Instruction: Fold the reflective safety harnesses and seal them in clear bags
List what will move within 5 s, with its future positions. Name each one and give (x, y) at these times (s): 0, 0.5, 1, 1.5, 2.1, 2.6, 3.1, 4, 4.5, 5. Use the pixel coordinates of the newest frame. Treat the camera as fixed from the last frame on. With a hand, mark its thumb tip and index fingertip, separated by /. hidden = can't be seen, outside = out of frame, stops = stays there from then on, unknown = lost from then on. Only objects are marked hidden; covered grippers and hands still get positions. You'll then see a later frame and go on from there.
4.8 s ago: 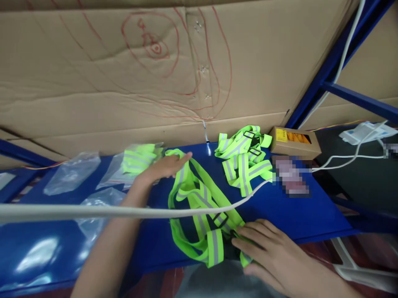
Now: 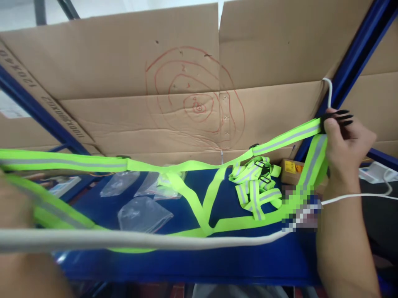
neon green reflective harness: (202, 203) (202, 182) (207, 199) (222, 195) (228, 194) (214, 189) (215, 192) (222, 199) (221, 204) (219, 204)
right hand: (326, 123)/(324, 114) (331, 122)/(323, 121) (306, 123)/(313, 103) (244, 151)/(232, 124) (240, 150)/(232, 124) (227, 154)/(226, 126) (234, 157)/(222, 136) (230, 151)/(217, 136) (232, 175)/(225, 158) (233, 149)/(234, 151)

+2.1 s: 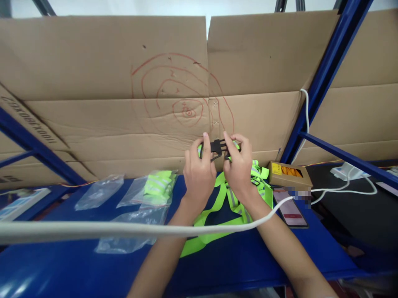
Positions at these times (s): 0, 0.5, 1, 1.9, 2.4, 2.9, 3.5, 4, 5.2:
neon green reflective harness: (219, 199) (205, 194) (206, 197) (213, 204) (212, 210) (210, 209) (218, 201) (213, 194) (217, 224)
left hand: (211, 154)/(209, 133) (214, 164)/(208, 130) (221, 169)/(210, 131) (237, 188)/(235, 159) (230, 188)/(230, 171) (227, 180)/(226, 162) (221, 226)/(246, 202) (219, 241)/(225, 221) (199, 192)/(207, 191)
right hand: (229, 154)/(222, 129) (217, 158)/(216, 131) (225, 161)/(211, 141) (220, 155)/(207, 141) (222, 179)/(215, 163) (222, 153)/(224, 155) (207, 123)/(207, 128) (218, 103)/(221, 113) (246, 265)/(249, 273)

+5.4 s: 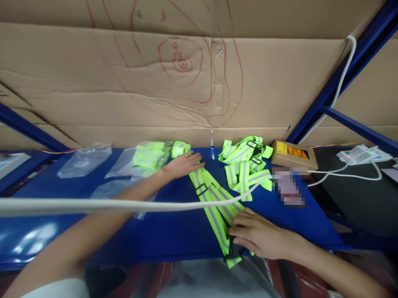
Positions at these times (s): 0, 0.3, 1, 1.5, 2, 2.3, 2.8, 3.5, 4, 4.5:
neon green reflective harness: (208, 197) (207, 194) (213, 195) (211, 197) (209, 198) (208, 205) (208, 208) (209, 210) (208, 206) (211, 200)
left hand: (192, 166)/(204, 165) (181, 190)/(208, 175) (234, 225)/(245, 210) (232, 223)/(242, 210) (238, 210)/(240, 213) (235, 204)/(236, 206) (222, 207)/(229, 210) (192, 190)/(188, 172) (228, 229)/(240, 214) (232, 215)/(239, 204)
right hand: (236, 241)/(232, 240) (237, 233)/(229, 227) (251, 259)/(234, 252) (251, 273)/(235, 259) (245, 286)/(230, 271) (246, 289)/(231, 275) (250, 293)/(235, 279) (261, 295)/(242, 280) (260, 293)/(244, 279) (254, 294)/(246, 283)

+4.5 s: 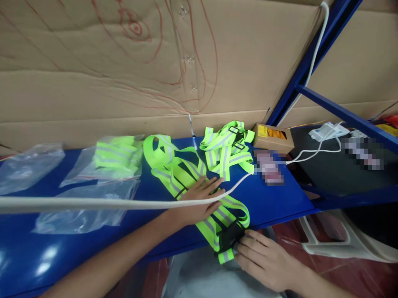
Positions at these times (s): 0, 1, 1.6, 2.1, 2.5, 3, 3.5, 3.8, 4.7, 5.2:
neon green reflective harness: (196, 192) (188, 195) (188, 195) (188, 190) (188, 189) (195, 194) (196, 205) (199, 208) (194, 202) (194, 201)
left hand: (218, 203)/(225, 191) (206, 201)/(211, 184) (202, 195)/(213, 182) (206, 201)/(219, 190) (205, 199)/(217, 189) (217, 227)/(226, 204) unknown
right hand: (243, 268)/(235, 261) (229, 264)/(220, 247) (218, 254)/(208, 237) (207, 234)/(219, 228) (210, 253)/(202, 218) (201, 243)/(209, 231) (203, 265)/(195, 229) (211, 254)/(198, 236) (199, 239)/(193, 214) (193, 203)/(189, 199)

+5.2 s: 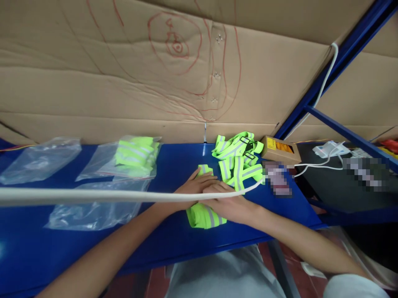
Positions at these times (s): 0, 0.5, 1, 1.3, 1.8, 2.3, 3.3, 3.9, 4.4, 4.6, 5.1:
neon green reflective harness: (205, 205) (205, 209) (204, 203) (202, 197) (202, 196) (205, 193) (204, 195) (208, 204) (217, 217) (213, 229) (218, 217)
clear zip bag: (96, 205) (96, 205) (96, 205) (96, 205) (96, 205) (96, 205) (96, 205) (96, 205) (122, 215) (167, 207) (172, 195)
left hand: (209, 197)/(220, 187) (212, 200)/(222, 194) (211, 193)/(217, 186) (207, 190)/(214, 183) (206, 182)/(213, 175) (208, 209)/(215, 177) (210, 210)/(209, 171) (205, 189)/(206, 179) (142, 224)/(141, 220) (172, 229)/(174, 223) (198, 220)/(206, 213)
right hand: (205, 207)/(201, 203) (207, 230)/(203, 213) (201, 210)/(202, 195) (204, 199)/(202, 189) (208, 208)/(202, 193) (206, 205)/(203, 183) (208, 207)/(206, 180) (206, 206)/(200, 197) (204, 207)/(212, 216) (200, 220)/(210, 222) (203, 205)/(217, 210)

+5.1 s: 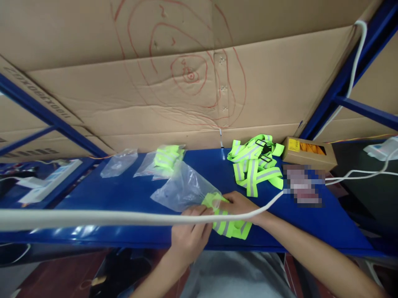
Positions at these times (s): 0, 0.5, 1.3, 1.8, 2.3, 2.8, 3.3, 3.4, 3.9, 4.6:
neon green reflective harness: (228, 217) (228, 203) (219, 186) (211, 181) (215, 187) (218, 181) (225, 200) (225, 200) (224, 200) (226, 204)
clear zip bag: (185, 190) (202, 174) (200, 175) (212, 179) (217, 187) (222, 180) (226, 193) (225, 193) (224, 194) (224, 198)
left hand: (208, 215)/(213, 210) (204, 216)/(203, 207) (217, 183)/(215, 178) (232, 192)/(231, 190) (235, 198)/(237, 197) (216, 208)/(207, 176) (222, 186)/(222, 185) (220, 183)/(222, 182) (216, 179)/(219, 180) (219, 179)/(221, 181)
right hand: (213, 203)/(227, 210) (221, 190)/(222, 193) (223, 187)/(225, 179) (221, 187)/(234, 199) (226, 183)/(243, 190) (233, 173)/(232, 185) (239, 180)/(240, 177) (242, 177)/(242, 178) (239, 176)/(242, 179) (238, 180)/(240, 182)

